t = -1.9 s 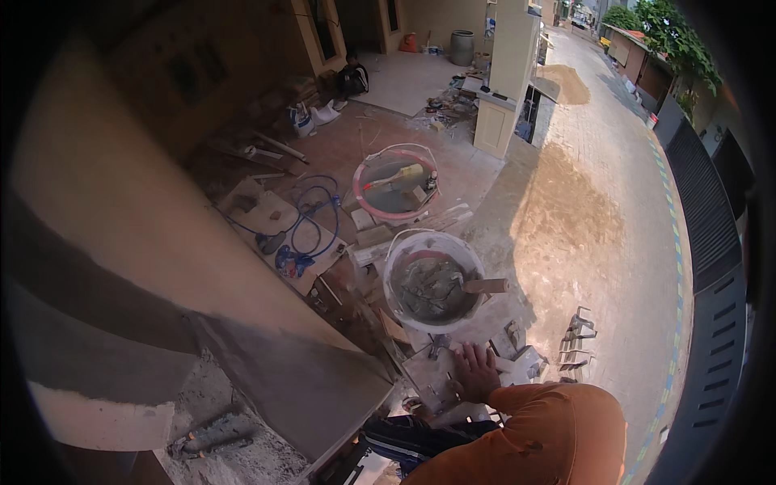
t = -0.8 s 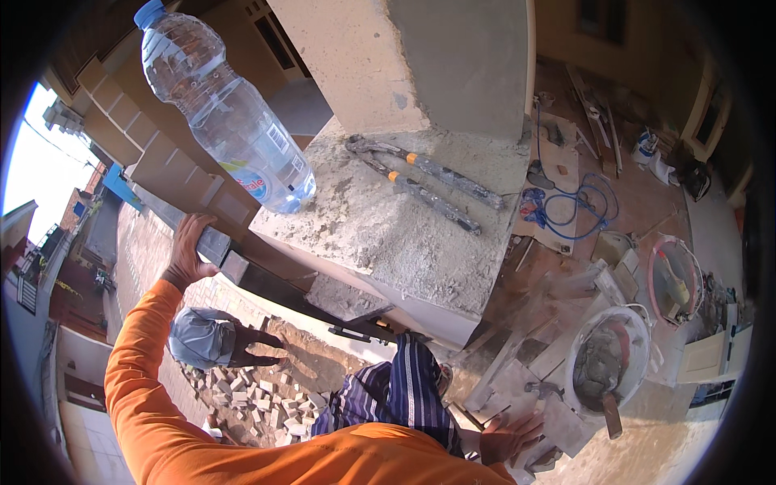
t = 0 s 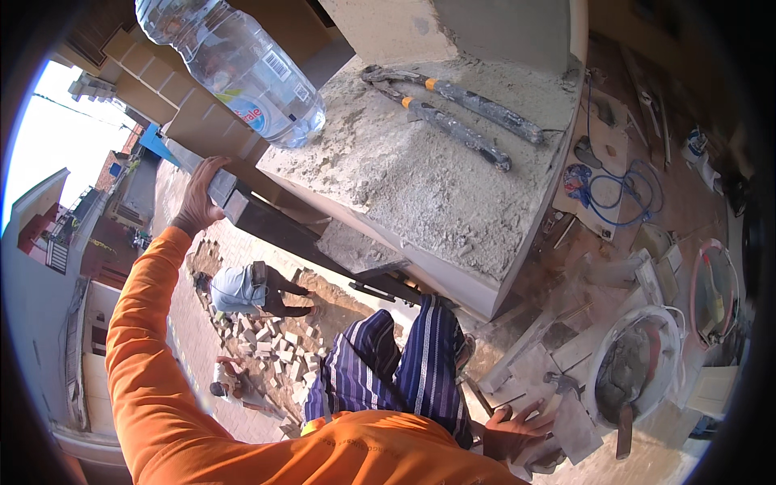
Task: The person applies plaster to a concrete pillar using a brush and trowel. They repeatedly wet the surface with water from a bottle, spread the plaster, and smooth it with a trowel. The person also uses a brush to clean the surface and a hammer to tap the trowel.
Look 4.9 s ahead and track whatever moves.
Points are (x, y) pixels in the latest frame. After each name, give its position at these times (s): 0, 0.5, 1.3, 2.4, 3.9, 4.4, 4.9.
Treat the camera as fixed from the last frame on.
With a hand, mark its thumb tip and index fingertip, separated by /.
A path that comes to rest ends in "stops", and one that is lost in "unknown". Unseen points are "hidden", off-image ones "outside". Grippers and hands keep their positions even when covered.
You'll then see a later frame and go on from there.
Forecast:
long metal pincers with orange-trimmed handles: (446, 109) (446, 109) (446, 109) hidden (520, 402) (515, 422) (516, 419)
left hand: (234, 210)/(226, 160) (231, 212)/(226, 154) (242, 206)/(226, 152) (251, 151)/(254, 147) unknown
right hand: (512, 410)/(546, 400) (507, 410)/(544, 400) (509, 406)/(542, 398) (402, 202)/(421, 123) (504, 421)/(521, 404) (503, 432)/(516, 429) (510, 435)/(534, 423)

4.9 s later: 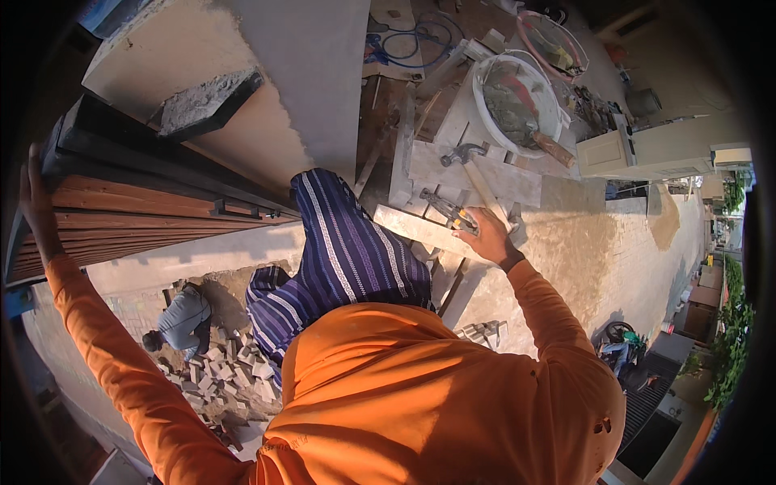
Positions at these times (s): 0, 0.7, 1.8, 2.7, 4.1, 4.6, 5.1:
clear plastic water bottle with blue cap: hidden hidden (120, 412) (189, 319) (35, 299) (64, 386) (100, 465)
right hand: (458, 232)/(469, 209) (456, 216)/(459, 202) (402, 172)/(393, 160) (289, 342)/(235, 274) (554, 78)/(547, 68) (559, 44)/(568, 48) (529, 32)/(534, 34)

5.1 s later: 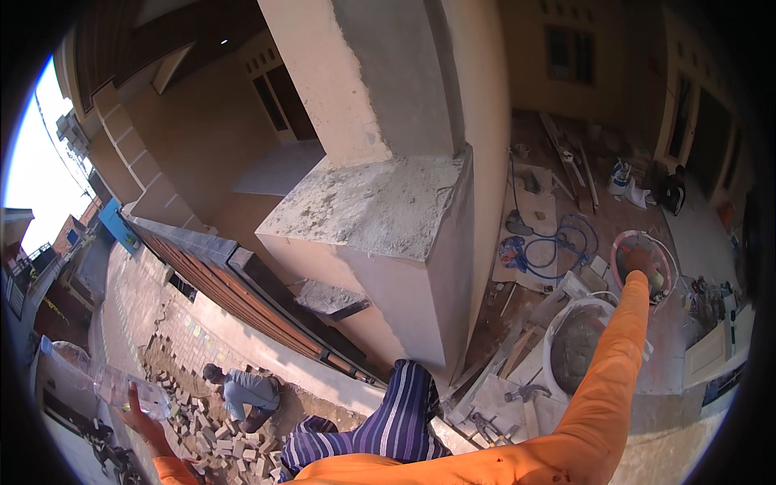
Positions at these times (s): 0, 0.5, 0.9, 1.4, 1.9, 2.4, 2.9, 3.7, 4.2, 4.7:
clear plastic water bottle with blue cap: (107, 381) (107, 373) (105, 252) (183, 193) (191, 189) (195, 193) (196, 192) (204, 204) (196, 192) (195, 191)
paintbrush with yellow bristles and red-tipped handle: hidden hidden (663, 199) (672, 224) (670, 220) (478, 107) (301, 132) (296, 150) (281, 181) (262, 193)
left hand: (130, 388)/(113, 380) (130, 375)/(114, 373) (130, 260)/(115, 251) (205, 201)/(189, 192) (210, 208)/(200, 194) stops
right hand: (629, 251)/(635, 252) (642, 251)/(644, 249) (663, 205)/(667, 190) (666, 227)/(669, 221) (667, 213)/(669, 211) (467, 89)/(463, 82) (295, 132)/(297, 122) (284, 150)/(283, 142) (282, 179)/(280, 178) (267, 182)/(263, 182)

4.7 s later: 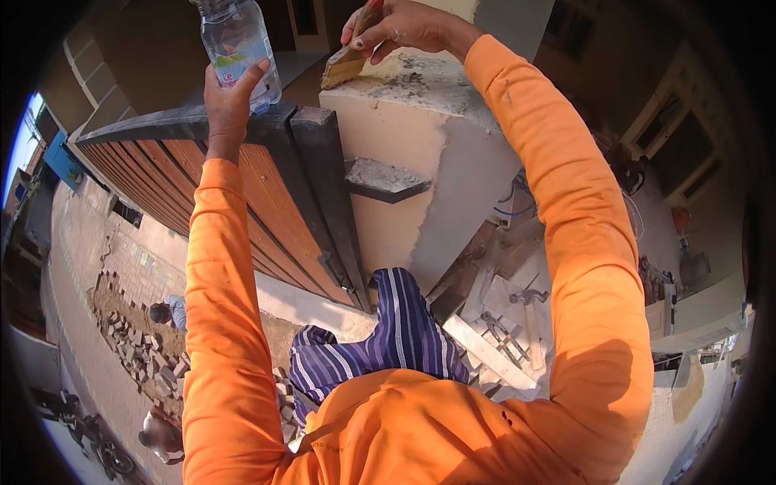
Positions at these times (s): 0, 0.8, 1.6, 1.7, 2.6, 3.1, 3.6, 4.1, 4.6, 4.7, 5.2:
clear plastic water bottle with blue cap: (238, 42) (224, 24) (228, 26) (231, 22) (231, 44) (230, 44) (229, 32) (228, 28) (233, 51) (239, 65) (217, 57)
paintbrush with yellow bristles and red-tipped handle: (353, 51) (405, 42) (460, 21) (415, 24) (493, 51) (521, 68) (476, 59) (422, 55) (506, 119) (513, 132) (544, 120)
left hand: (264, 61)/(240, 53) (257, 63)/(237, 53) (257, 66)/(238, 58) (259, 64)/(238, 56) (254, 64)/(234, 57) (255, 62)/(236, 54) (256, 60)/(235, 51) (257, 60)/(237, 51) (252, 60)/(231, 50) (252, 60)/(237, 49) (235, 65)/(220, 59)
right hand: (363, 42)/(352, 41) (412, 36)/(402, 35) (472, 20)/(460, 18) (428, 18)/(419, 15) (507, 36)/(501, 38) (536, 52)/(529, 51) (491, 39)/(484, 39) (443, 37)/(430, 35) (549, 73)/(532, 70) (561, 79)/(544, 76) (563, 99)/(551, 96)

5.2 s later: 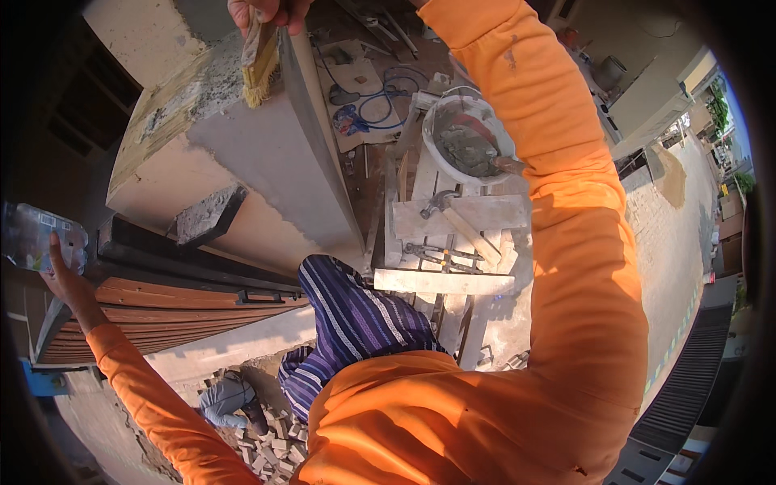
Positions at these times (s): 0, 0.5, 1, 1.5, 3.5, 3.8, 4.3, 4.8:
clear plastic water bottle with blue cap: (42, 240) (28, 256) hidden (23, 260) (32, 230) stops
paintbrush with yellow bristles and red-tipped handle: (258, 51) (396, 175) (380, 236) (378, 238) outside outside outside (283, 34)
left hand: (53, 236)/(47, 235) (54, 259)/(42, 254) (43, 269)/(36, 263) (36, 265)/(35, 267) (56, 236)/(47, 233) stops
right hand: (258, 11)/(250, 19) (395, 197)/(396, 174) (374, 254)/(372, 242) (378, 260)/(377, 244) outside outside outside (278, 10)/(282, 18)

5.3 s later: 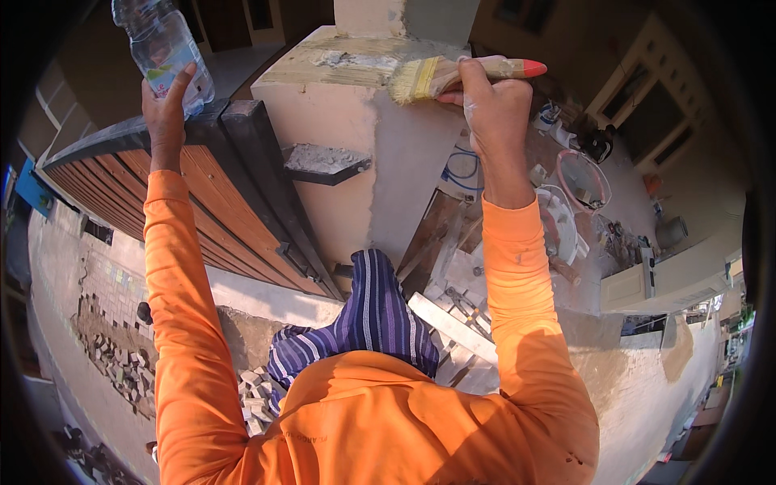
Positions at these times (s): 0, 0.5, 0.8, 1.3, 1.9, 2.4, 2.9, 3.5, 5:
paintbrush with yellow bristles and red-tipped handle: (456, 74) (430, 60) (358, 15) (339, 38) (362, 29) (403, 26) (423, 43) (422, 38) (484, 61)
right hand: (471, 60)/(463, 65) (433, 42)/(430, 50) outside/(375, 5) (331, 39)/(334, 35) (346, 22)/(353, 16) (389, 18)/(408, 21) (419, 24)/(437, 33) (418, 14)/(428, 26) (488, 42)/(484, 53)

